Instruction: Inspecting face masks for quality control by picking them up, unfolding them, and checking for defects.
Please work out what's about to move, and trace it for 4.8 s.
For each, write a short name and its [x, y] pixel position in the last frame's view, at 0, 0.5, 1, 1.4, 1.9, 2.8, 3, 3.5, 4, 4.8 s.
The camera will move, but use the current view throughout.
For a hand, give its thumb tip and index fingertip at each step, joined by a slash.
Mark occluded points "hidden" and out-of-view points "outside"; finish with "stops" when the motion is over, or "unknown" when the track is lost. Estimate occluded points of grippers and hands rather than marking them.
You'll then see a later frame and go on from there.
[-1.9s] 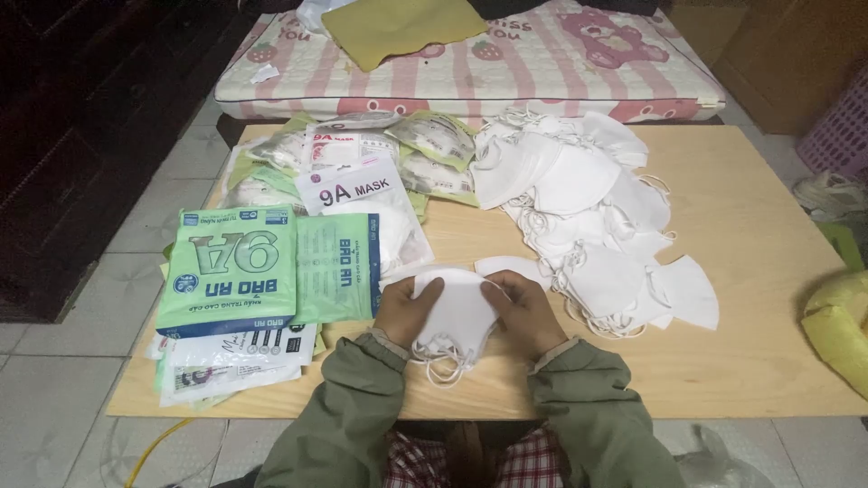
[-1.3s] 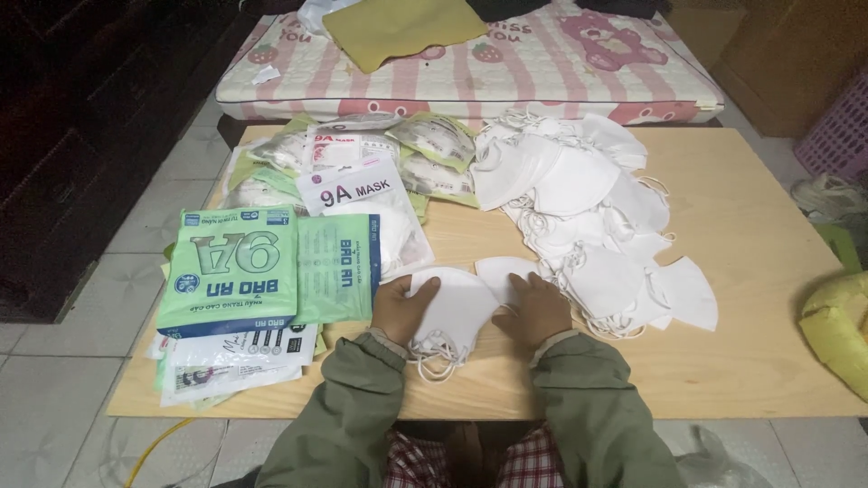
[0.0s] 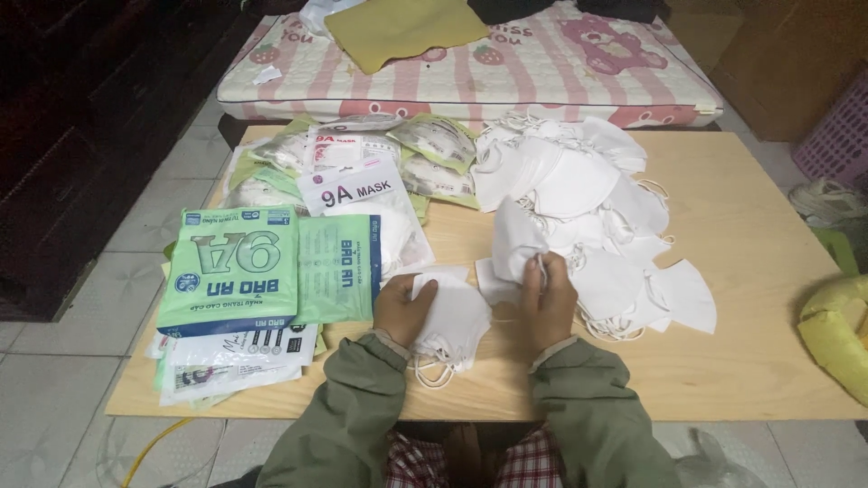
stack of white face masks: [450, 320] [451, 333] [447, 346] [447, 346] [453, 346] [459, 304] [459, 302] [450, 298] stops
white face mask: [515, 241] [443, 274] [446, 283] [433, 278] [450, 287] [464, 331] [466, 349] stops
left hand: [430, 281]/[427, 283] [424, 275]/[432, 287] [430, 273]/[440, 275] [428, 276]/[431, 278] [431, 279]/[437, 281] [430, 274]/[438, 266] [435, 275]/[439, 267] [411, 270]/[422, 264] stops
right hand: [533, 263]/[532, 260] [477, 289]/[467, 281] [464, 305]/[454, 292] [450, 318]/[448, 293] [490, 283]/[492, 246] [488, 285]/[487, 275] [486, 285]/[486, 278] [484, 285]/[482, 284] [486, 285]/[484, 284] [490, 281]/[488, 283]

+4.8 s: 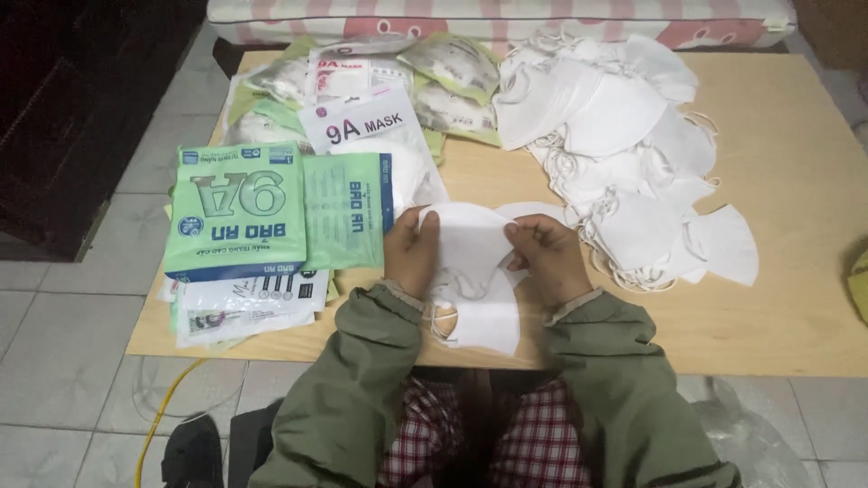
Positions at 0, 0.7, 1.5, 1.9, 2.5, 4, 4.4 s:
stack of white face masks: [467, 241] [455, 229] [459, 237] [444, 225] [473, 265] [523, 170] [542, 176]
white face mask: [480, 305] [478, 301] [484, 307] [488, 282] hidden hidden hidden
left hand: [427, 213]/[437, 209] [404, 206]/[412, 200] [443, 220]/[441, 215] [476, 244]/[482, 235] [454, 229]/[444, 221] [465, 138]/[451, 149] [484, 151]/[483, 147]
right hand: [511, 228]/[508, 230] [491, 271]/[499, 252] [502, 282]/[500, 274] [499, 257]/[501, 245] [502, 235]/[503, 231] [543, 208]/[559, 181] [549, 192]/[559, 177]

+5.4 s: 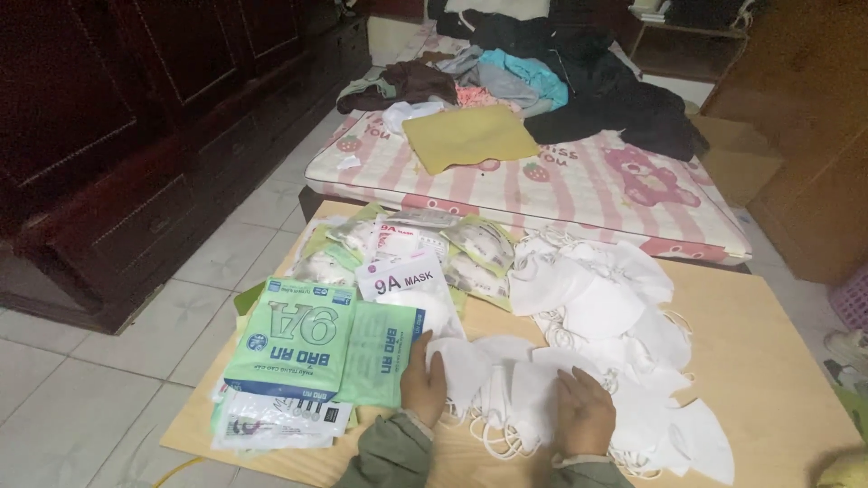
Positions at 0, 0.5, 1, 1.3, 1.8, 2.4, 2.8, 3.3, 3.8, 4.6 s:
stack of white face masks: [509, 390] [511, 396] [510, 399] [494, 381] [457, 359] [454, 359] [487, 382] [463, 360] stops
white face mask: hidden hidden hidden hidden [527, 380] [528, 373] [491, 386] hidden hidden hidden
left hand: [436, 360]/[429, 334] [462, 361]/[470, 355] [499, 372]/[493, 355] [468, 361]/[463, 332] [422, 342]/[428, 328] [436, 343]/[439, 336] [467, 360]/[466, 347] [428, 341]/[424, 324] [426, 346]/[432, 335] [424, 345]/[432, 335]
right hand: [561, 388]/[562, 377] [558, 393]/[551, 383] [539, 386]/[533, 377] [552, 373]/[548, 364] [541, 389]/[573, 361] [562, 366]/[564, 359] [520, 373]/[519, 369] [530, 379]/[557, 355] [531, 383]/[549, 366] [548, 374]/[555, 369]

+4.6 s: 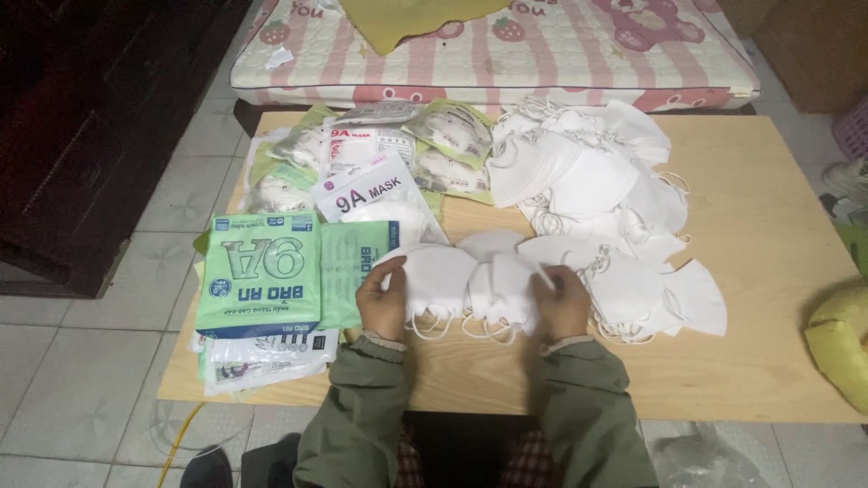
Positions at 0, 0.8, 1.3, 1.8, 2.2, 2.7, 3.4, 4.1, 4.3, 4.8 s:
stack of white face masks: [437, 279] [468, 299] [447, 286] [444, 285] [438, 281] [464, 307] [439, 286] [428, 282] [422, 279] [462, 308]
white face mask: [513, 285] [473, 306] hidden hidden hidden hidden hidden hidden hidden hidden
white face mask: hidden hidden [505, 292] [505, 292] [520, 278] [475, 308] hidden hidden hidden hidden
white face mask: hidden hidden hidden hidden hidden hidden [499, 280] [494, 273] [522, 257] [466, 310]
left hand: [396, 270]/[403, 258] [454, 280]/[448, 272] [410, 271]/[411, 263] [408, 270]/[408, 262] [406, 266]/[407, 260] [434, 272]/[436, 268] [405, 269]/[404, 259] [389, 265]/[388, 256] [391, 264]/[390, 255] [444, 282]/[438, 275]
right hand: [532, 280]/[540, 273] [487, 293]/[492, 282] [510, 285]/[531, 266] [515, 285]/[532, 270] [558, 272]/[555, 266] [505, 285]/[502, 282] [513, 285]/[528, 267] [525, 270]/[527, 265] [554, 262]/[556, 256] [490, 287]/[491, 283]

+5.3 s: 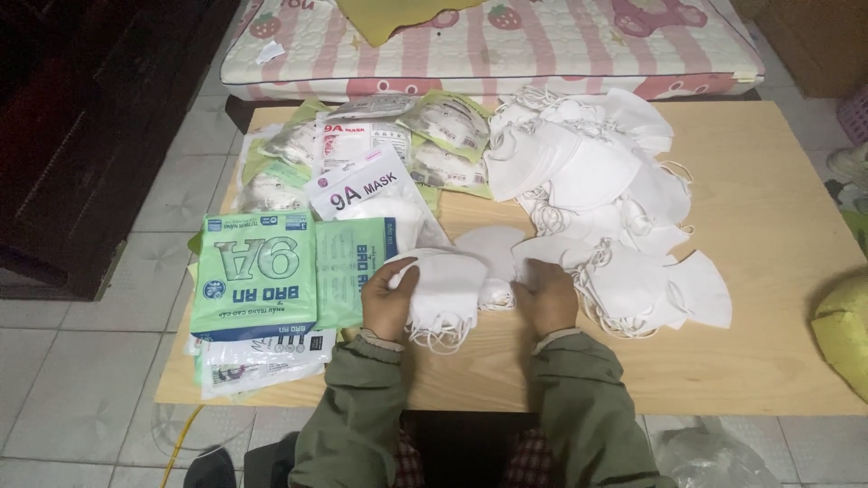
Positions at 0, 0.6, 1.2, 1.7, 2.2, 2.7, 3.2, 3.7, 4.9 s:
stack of white face masks: [445, 291] [443, 289] [446, 290] [448, 301] [445, 272] [451, 295] [430, 278] stops
white face mask: [545, 253] [543, 259] [503, 281] [486, 331] [467, 323] [477, 341] hidden hidden hidden
white face mask: [490, 248] [490, 248] [490, 248] [490, 248] [490, 248] [490, 248] [490, 248] [493, 247] [516, 268]
left hand: [414, 270]/[413, 260] [412, 270]/[411, 259] [414, 271]/[417, 259] [429, 277]/[430, 265] [405, 264]/[407, 253] [437, 279]/[437, 270] [389, 260]/[386, 250] [373, 258]/[368, 251] [378, 255]/[375, 248]
right hand: [515, 285]/[530, 262] [537, 283]/[537, 271] [509, 281]/[509, 270] [472, 310]/[470, 302] [476, 305]/[493, 277] [492, 313]/[492, 309] [475, 292]/[499, 255] [505, 282]/[498, 256] [482, 281]/[501, 243]

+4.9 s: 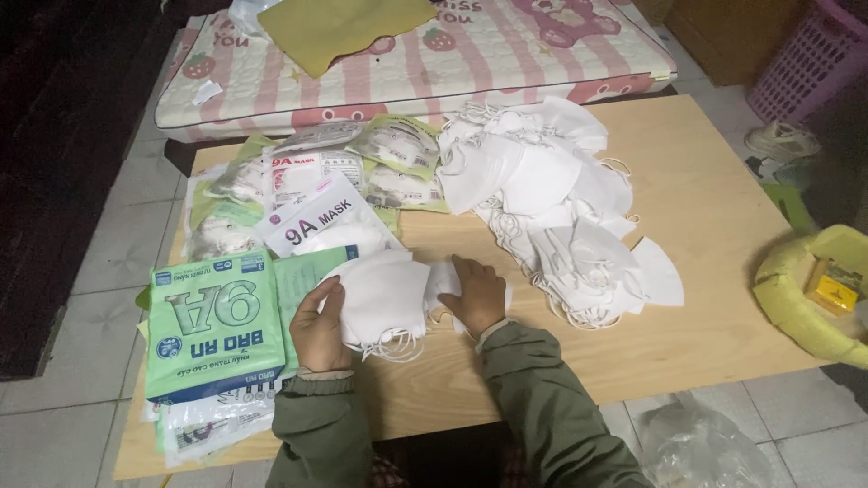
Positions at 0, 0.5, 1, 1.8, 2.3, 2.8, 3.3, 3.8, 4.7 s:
stack of white face masks: [382, 298] [390, 302] [395, 277] [237, 279] [267, 282] [279, 286] [385, 291] [421, 311] [440, 336]
white face mask: [454, 282] [470, 260] hidden hidden hidden hidden hidden hidden hidden
left hand: [333, 287]/[328, 281] [341, 289]/[338, 281] [360, 268]/[358, 252] [196, 272]/[197, 264] [227, 283]/[222, 257] [218, 269]/[226, 259] [356, 267]/[368, 262] [400, 301]/[407, 287] [428, 310]/[437, 300]
right hand: [441, 296]/[454, 257] [483, 271]/[488, 260] [413, 269]/[416, 252] [263, 269]/[270, 249] [229, 288]/[236, 267] [232, 268]/[254, 266] [365, 262]/[375, 263] [428, 296]/[425, 288] [445, 312]/[444, 304]

